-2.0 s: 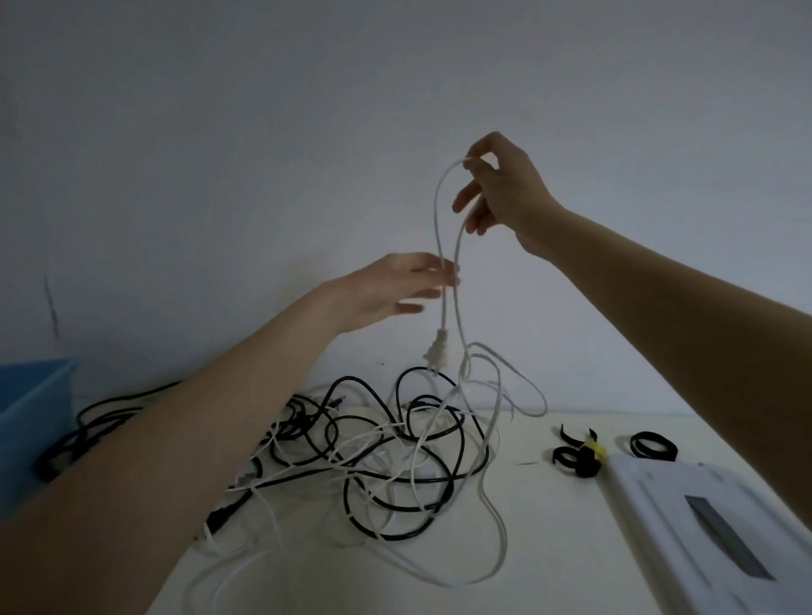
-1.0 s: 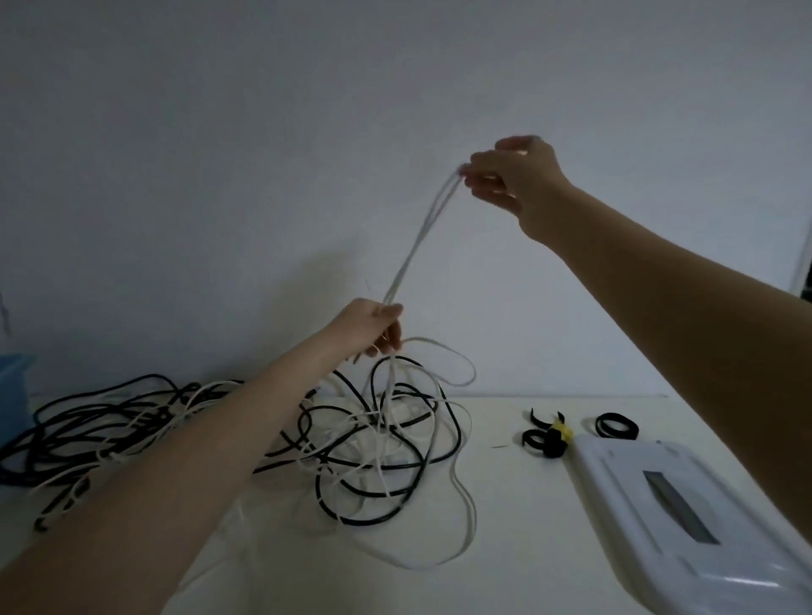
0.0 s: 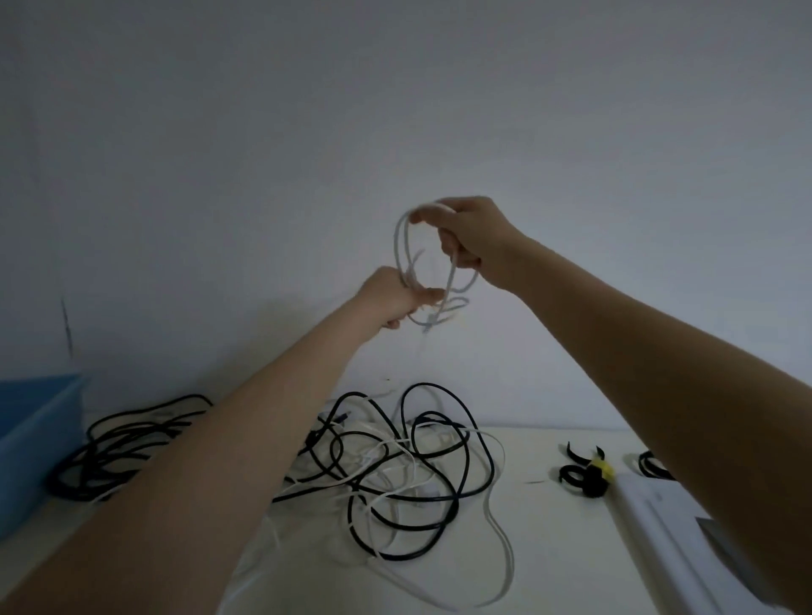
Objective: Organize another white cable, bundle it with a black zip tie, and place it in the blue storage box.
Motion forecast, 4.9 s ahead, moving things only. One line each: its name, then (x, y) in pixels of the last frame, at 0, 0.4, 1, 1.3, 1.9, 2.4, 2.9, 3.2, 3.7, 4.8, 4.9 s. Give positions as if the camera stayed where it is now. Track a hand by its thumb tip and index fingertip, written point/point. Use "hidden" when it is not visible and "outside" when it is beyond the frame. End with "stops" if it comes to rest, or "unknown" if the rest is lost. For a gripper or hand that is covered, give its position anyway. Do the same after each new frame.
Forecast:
white power cable with plug: (431, 285) (424, 303) (374, 354) (446, 349) (422, 384) (400, 380) (412, 360) (405, 369) (438, 374) (398, 374) (395, 375)
left hand: (445, 292)/(429, 304) (342, 274)/(323, 278) (373, 251)/(380, 266) (432, 270)/(429, 294) (410, 329)/(422, 352) (407, 265)/(434, 274) (310, 266)/(316, 262) (335, 284)/(360, 297) (419, 293)/(439, 322) (388, 303)/(395, 291) (366, 310)/(372, 298)
right hand: (422, 214)/(413, 227) (502, 297)/(504, 296) (447, 345)/(442, 310) (417, 297)/(411, 298) (464, 303)/(460, 314) (400, 380)/(417, 386) (407, 319)/(426, 337) (401, 299)/(395, 306) (441, 265)/(440, 282) (413, 392)/(432, 397) (436, 385)/(452, 390)

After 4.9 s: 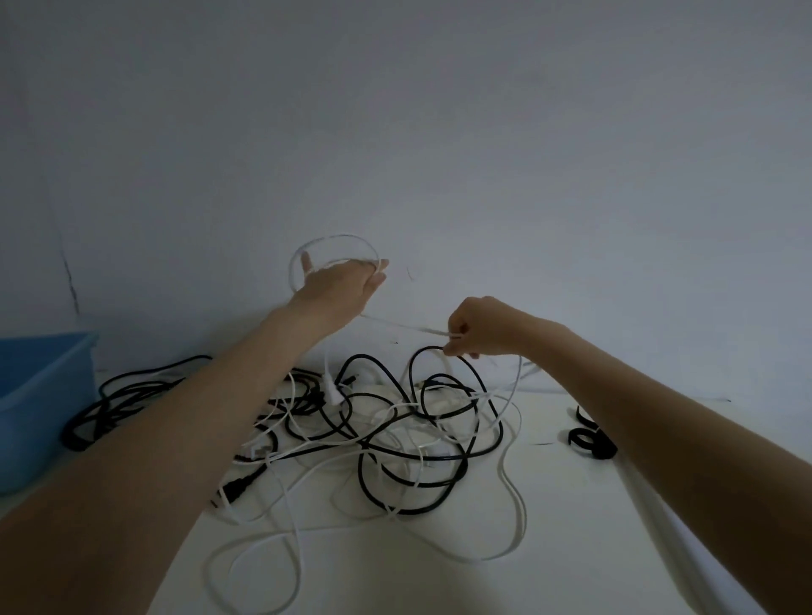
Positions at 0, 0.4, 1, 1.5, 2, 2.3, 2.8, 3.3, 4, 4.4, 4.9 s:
white power cable with plug: (406, 336) (403, 339) (414, 345) (416, 364) (438, 356) (434, 332) (430, 320) (451, 331) (407, 342) (416, 343) (387, 332)
left hand: (377, 268)/(382, 257) (351, 302)/(350, 328) (409, 240)/(467, 292) (452, 291)/(478, 317) (458, 298)/(472, 317) (439, 266)/(435, 280) (411, 245)/(402, 272) (452, 209)/(475, 211) (430, 291)/(449, 310) (442, 318)/(440, 339) (402, 268)/(417, 288)
right hand: (448, 346)/(465, 351) (468, 249)/(464, 265) (440, 300)/(423, 284) (420, 305)/(375, 284) (440, 298)/(440, 301) (444, 290)/(445, 283) (446, 260)/(448, 268) (432, 307)/(427, 321) (419, 318)/(431, 323) (431, 321)/(455, 327) (423, 364)/(427, 342)

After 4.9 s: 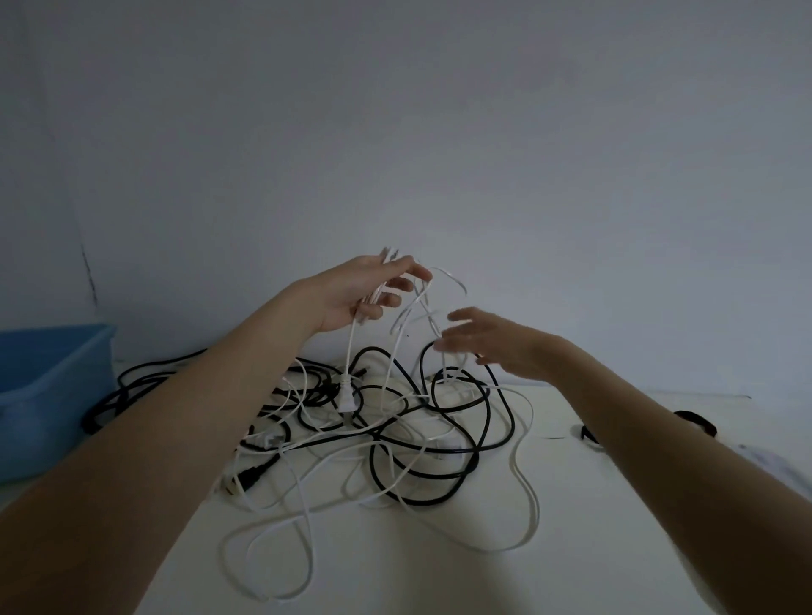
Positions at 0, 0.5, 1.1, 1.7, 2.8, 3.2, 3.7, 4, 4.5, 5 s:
white power cable with plug: (400, 323) (409, 311) (418, 312) (413, 313) (430, 330) (415, 305) (385, 296) (363, 334) (364, 332) (407, 356)
left hand: (414, 259)/(430, 279) (408, 251)/(422, 258) (429, 242)/(430, 242) (385, 230)/(394, 233) (423, 286)/(432, 298) (380, 271)/(370, 265) (313, 284)/(324, 289) (304, 277)/(313, 280) (349, 234)/(364, 267) (426, 375)/(412, 375)
right hand: (435, 356)/(438, 334) (491, 263)/(484, 280) (460, 275)/(438, 283) (448, 355)/(446, 353) (425, 304)/(418, 313) (448, 285)/(447, 310) (506, 232)/(510, 236) (455, 323)/(432, 346) (382, 429)/(386, 413) (450, 220)/(451, 228)

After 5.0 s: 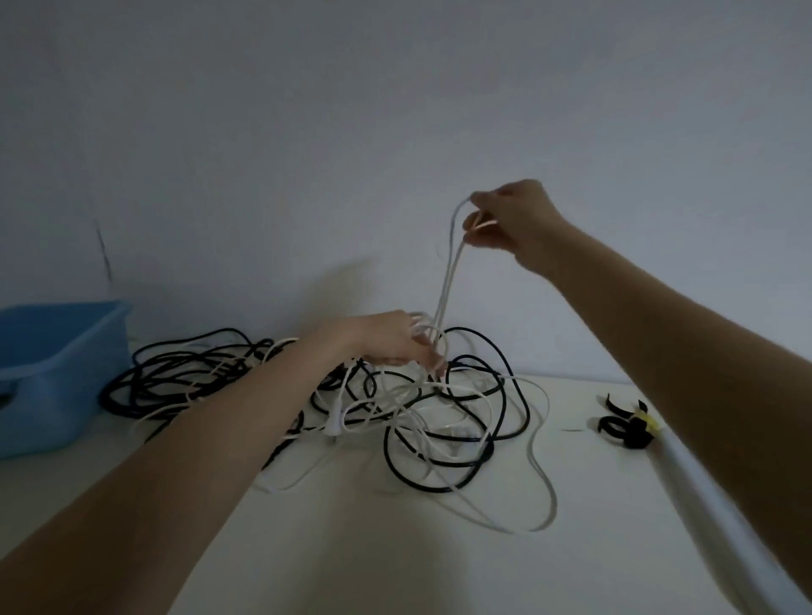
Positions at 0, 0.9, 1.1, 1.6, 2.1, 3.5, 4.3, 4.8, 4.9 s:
white power cable with plug: (425, 342) (429, 324) (421, 328) (419, 322) (450, 269) (466, 304) (480, 310) (487, 279) (484, 281)
left hand: (444, 362)/(429, 361) (435, 310)/(440, 313) (414, 343)/(418, 336) (417, 248)/(423, 262) (412, 181)/(436, 209) (518, 202)/(566, 223) (501, 207)/(512, 242) (479, 182)/(512, 219) (460, 200)/(490, 206)
right hand: (474, 202)/(476, 211) (474, 219)/(466, 237) (610, 85)/(595, 96) (500, 284)/(507, 280) (467, 264)/(459, 281) (457, 300)/(464, 323) (476, 269)/(469, 268) (501, 278)/(499, 264) (498, 286)/(497, 277)

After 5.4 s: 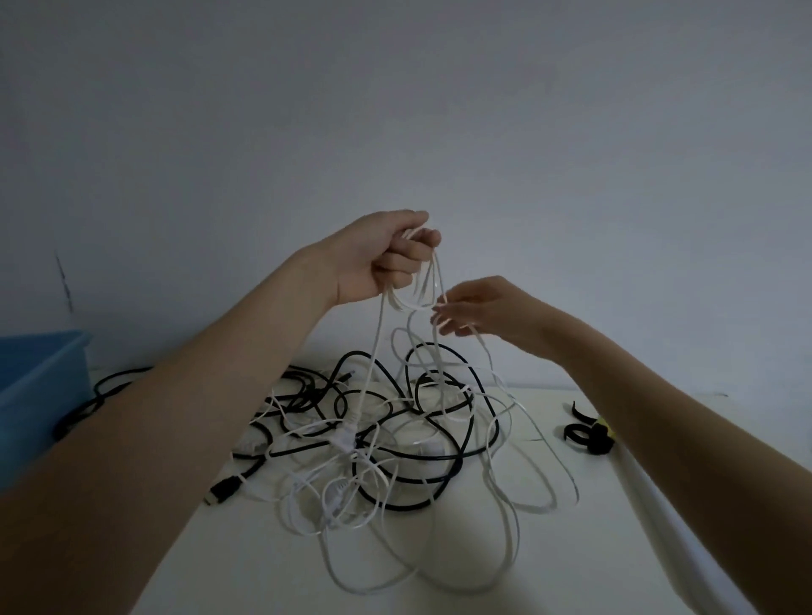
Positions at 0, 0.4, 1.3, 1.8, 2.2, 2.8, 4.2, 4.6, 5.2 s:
white power cable with plug: (419, 311) (413, 314) (401, 320) (343, 321) (361, 283) (274, 247) (370, 335) (393, 335) (406, 309)
left hand: (428, 219)/(434, 241) (414, 257)/(415, 230) (282, 218)/(279, 187) (341, 226)/(357, 216) (367, 190)/(399, 199) (262, 127)/(241, 107) (403, 323)/(411, 334) (401, 284)/(393, 301) (395, 236)/(397, 267)
right hand: (440, 312)/(432, 320) (465, 260)/(438, 307) (508, 310)/(484, 308) (418, 343)/(416, 313) (415, 260)/(411, 289) (386, 328)/(409, 362) (388, 347)/(343, 295) (404, 295)/(406, 290) (418, 263)/(453, 268)

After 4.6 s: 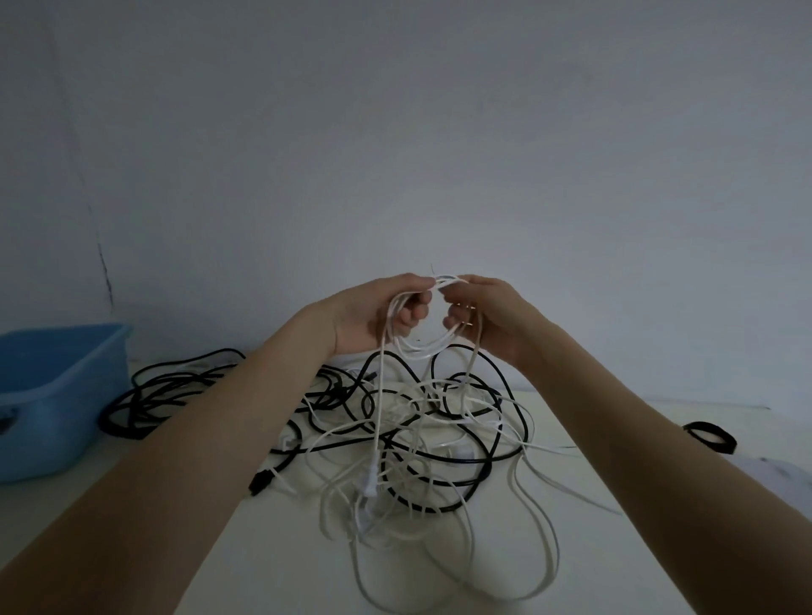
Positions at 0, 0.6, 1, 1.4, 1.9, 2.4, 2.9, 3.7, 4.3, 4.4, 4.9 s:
white power cable with plug: (429, 336) (442, 310) (463, 289) (451, 275) (443, 261) (443, 283) (458, 315) (450, 325) (443, 303) (444, 297) (493, 279)
left hand: (439, 286)/(431, 302) (432, 237)/(434, 268) (432, 228)/(447, 258) (420, 210)/(417, 237) (424, 192)/(419, 219) (412, 226)/(414, 249) (461, 245)/(475, 292) (421, 253)/(437, 278) (442, 202)/(421, 253) (424, 188)/(414, 244) (480, 295)/(480, 308)
right hand: (439, 296)/(441, 291) (455, 264)/(492, 270) (481, 255)/(510, 270) (447, 256)/(432, 269) (430, 274)/(431, 305) (439, 275)/(393, 294) (463, 289)/(462, 293) (438, 275)/(467, 284) (439, 271)/(455, 269) (437, 246)/(447, 251) (519, 209)/(530, 232)

